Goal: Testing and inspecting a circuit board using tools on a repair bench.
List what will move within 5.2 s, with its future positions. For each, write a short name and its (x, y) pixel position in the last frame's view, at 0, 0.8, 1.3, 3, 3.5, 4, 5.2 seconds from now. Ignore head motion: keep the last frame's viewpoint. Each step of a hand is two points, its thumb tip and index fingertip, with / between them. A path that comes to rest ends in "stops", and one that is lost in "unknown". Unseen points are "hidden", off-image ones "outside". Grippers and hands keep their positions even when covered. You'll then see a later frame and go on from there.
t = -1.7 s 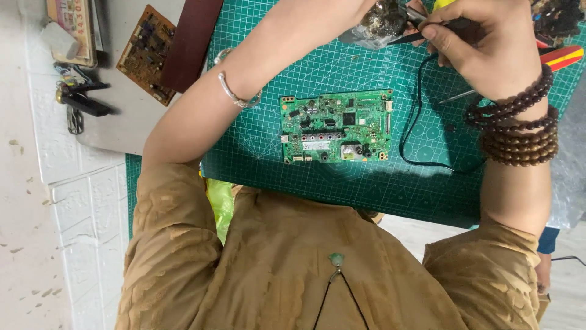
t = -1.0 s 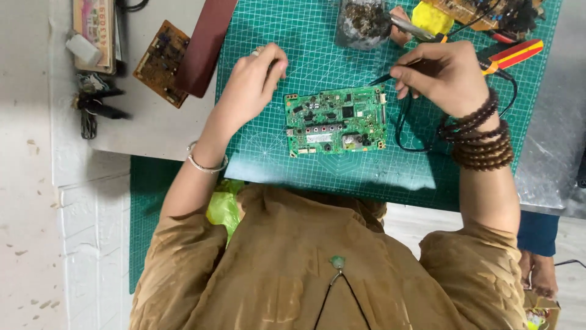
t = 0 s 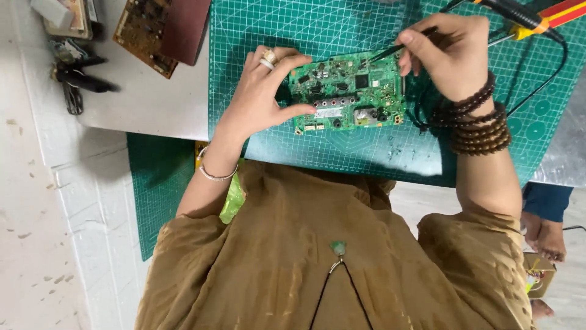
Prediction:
green circuit board: (347, 93) (346, 89) (346, 91) (349, 94) (349, 94) (349, 94) (361, 98)
right hand: (399, 33)/(398, 45) (395, 28)/(392, 44) (396, 37)/(396, 50) (415, 32)/(424, 27) (419, 27)/(425, 16) (423, 52)/(413, 37) (416, 55)/(413, 47)

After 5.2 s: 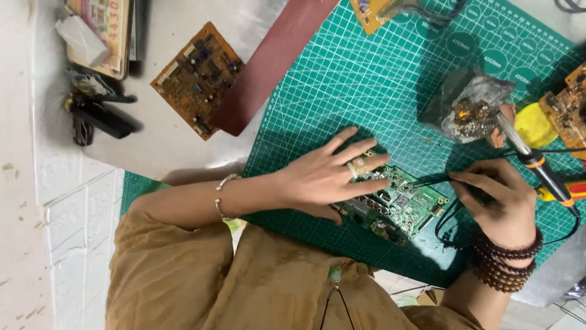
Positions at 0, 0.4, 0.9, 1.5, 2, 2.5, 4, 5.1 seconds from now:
green circuit board: (392, 202) (386, 203) (394, 204) (386, 194) (383, 191) (379, 187) stops
black tweezers: (445, 180) (441, 180) (445, 179) (450, 180) (468, 175) (456, 180) (429, 187) (418, 178)
left hand: (358, 190)/(389, 180) (353, 197)/(381, 178) (345, 227)/(386, 176) (371, 175)/(371, 156) (368, 167)/(368, 152) (378, 152)/(376, 140) (394, 171)/(396, 166) (380, 171)/(383, 161)
right hand: (454, 182)/(454, 176) (451, 183)/(451, 174) (452, 183)/(454, 174) (449, 176)/(453, 176) (466, 175)/(469, 177) (456, 187)/(461, 177) (421, 189)/(426, 181) (416, 185)/(418, 178)

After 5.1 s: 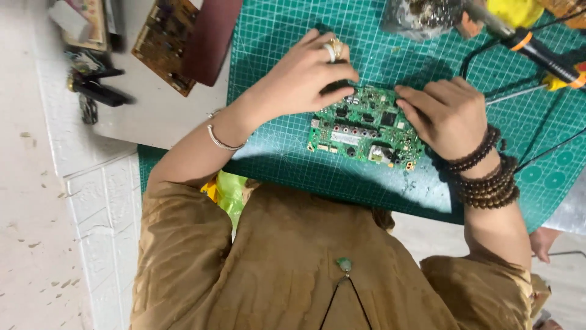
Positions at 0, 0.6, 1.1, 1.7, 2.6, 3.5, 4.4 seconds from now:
black tweezers: (397, 92) (397, 94) (397, 99) (404, 102) (404, 103) (404, 102) (413, 97)
right hand: (396, 100)/(398, 93) (397, 100)/(399, 97) (399, 106)/(401, 101) (408, 108)/(407, 102) (406, 104)/(409, 104) (408, 104)/(410, 104) (418, 102)/(416, 102)

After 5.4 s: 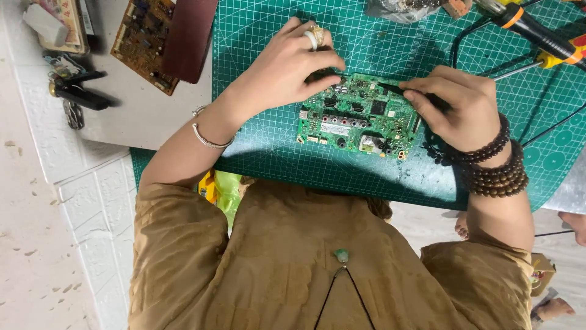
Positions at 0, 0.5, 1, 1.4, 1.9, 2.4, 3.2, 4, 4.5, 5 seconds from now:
black tweezers: (401, 90) (424, 84) (409, 92) (413, 92) (401, 95) (396, 97) (388, 94) (400, 91) (420, 66) (407, 53)
left hand: (340, 78)/(339, 68) (340, 76)/(339, 65) (340, 76)/(340, 64) (341, 76)/(341, 64) (341, 76)/(339, 63) (341, 74)/(339, 63) (341, 69)/(339, 63) (343, 70)/(348, 57) (339, 59)/(310, 68) (349, 69)/(348, 47)
right hand: (404, 94)/(404, 89) (423, 88)/(428, 79) (407, 99)/(412, 85) (410, 97)/(414, 89) (400, 103)/(404, 92) (398, 102)/(402, 96) (387, 104)/(393, 98) (401, 99)/(405, 96) (420, 69)/(419, 63) (412, 60)/(413, 49)

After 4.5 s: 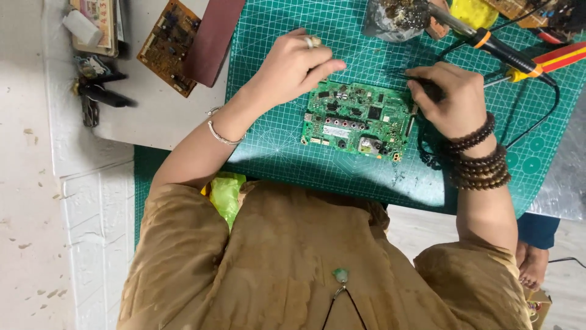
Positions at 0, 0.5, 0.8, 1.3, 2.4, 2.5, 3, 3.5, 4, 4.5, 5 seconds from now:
black tweezers: (409, 78) (398, 68) (399, 69) (398, 72) (396, 72) (394, 72) (395, 69) (392, 78) stops
left hand: (342, 66)/(316, 76) (351, 73)/(350, 57) (335, 47)/(354, 28) (309, 5)/outside outside outside outside (352, 54)/(346, 56) (374, 97)/(367, 94) (372, 98)/(368, 102) (371, 96)/(366, 101)
right hand: (409, 80)/(408, 76) (402, 74)/(403, 64) (403, 74)/(404, 62) (401, 76)/(405, 62) (398, 80)/(401, 65) (397, 79)/(401, 62) (399, 75)/(400, 60) (402, 76)/(400, 67) (384, 93)/(386, 86) (390, 94)/(393, 99) (399, 93)/(402, 99)

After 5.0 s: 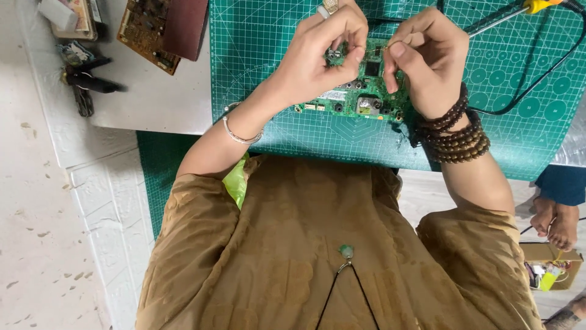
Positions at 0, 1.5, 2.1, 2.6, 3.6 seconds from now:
left hand: (360, 46)/(355, 53) (373, 58)/(379, 45) (371, 50)/(374, 45) (369, 51)/(369, 53) (367, 51)/(358, 55)
right hand: (393, 40)/(397, 47) (382, 53)/(386, 63) (378, 52)/(383, 58) (381, 49)/(387, 58) (377, 42)/(378, 47)

